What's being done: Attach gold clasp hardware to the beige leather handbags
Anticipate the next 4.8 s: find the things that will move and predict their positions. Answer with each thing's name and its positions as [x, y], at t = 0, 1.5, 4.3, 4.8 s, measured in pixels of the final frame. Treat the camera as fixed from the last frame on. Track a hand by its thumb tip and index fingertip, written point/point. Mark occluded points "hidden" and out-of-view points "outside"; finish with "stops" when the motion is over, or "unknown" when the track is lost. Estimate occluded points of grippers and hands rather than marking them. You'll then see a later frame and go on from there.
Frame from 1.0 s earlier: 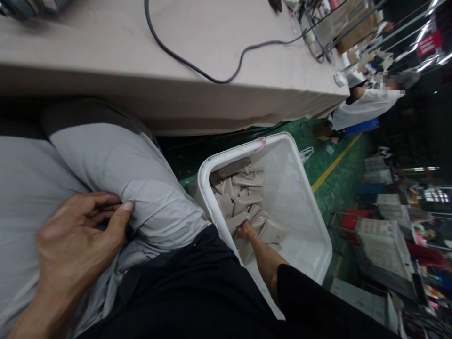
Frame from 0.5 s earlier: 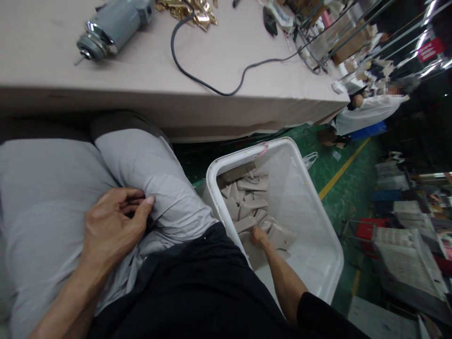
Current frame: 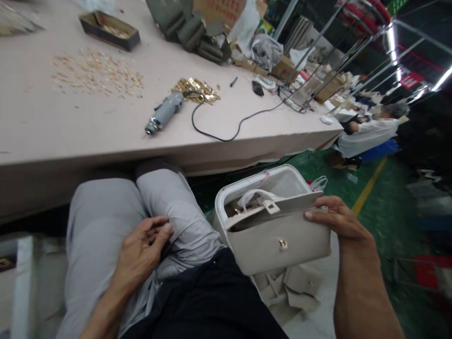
beige leather handbag: [279, 235] [131, 286] hidden [129, 242]
gold clasp plate: hidden hidden [214, 105] [204, 103]
right hand: [306, 218]/[312, 211] [142, 213]/[123, 220] [215, 107]/[214, 102] [204, 105]/[207, 97]

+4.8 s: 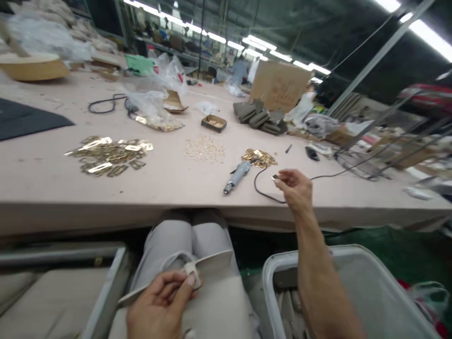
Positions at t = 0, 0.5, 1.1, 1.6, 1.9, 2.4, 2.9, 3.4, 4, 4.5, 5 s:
beige leather handbag: [206, 303] outside outside outside outside outside outside outside outside outside outside
gold clasp plate: [275, 178] [195, 265] [187, 285] [187, 278] [190, 283] [196, 287] [196, 290] [197, 271] [199, 270] [201, 278] [203, 280]
left hand: [197, 275]/[184, 278] [193, 276]/[185, 280] [190, 284]/[184, 283] [193, 282]/[181, 289] [198, 290]/[187, 295] [197, 284]/[198, 298] [201, 275]/[197, 294] [201, 280]/[203, 263] [201, 273]/[205, 273] [199, 276]/[207, 288] [200, 274]/[207, 296]
right hand: [275, 180]/[277, 173] [194, 257]/[195, 252] [182, 277]/[184, 274] [187, 277]/[189, 272] [184, 287]/[195, 276] [194, 292]/[200, 285] [213, 299]/[192, 312] [199, 272]/[196, 278] [203, 269]/[203, 274] [202, 273]/[205, 271] [198, 262]/[204, 274]

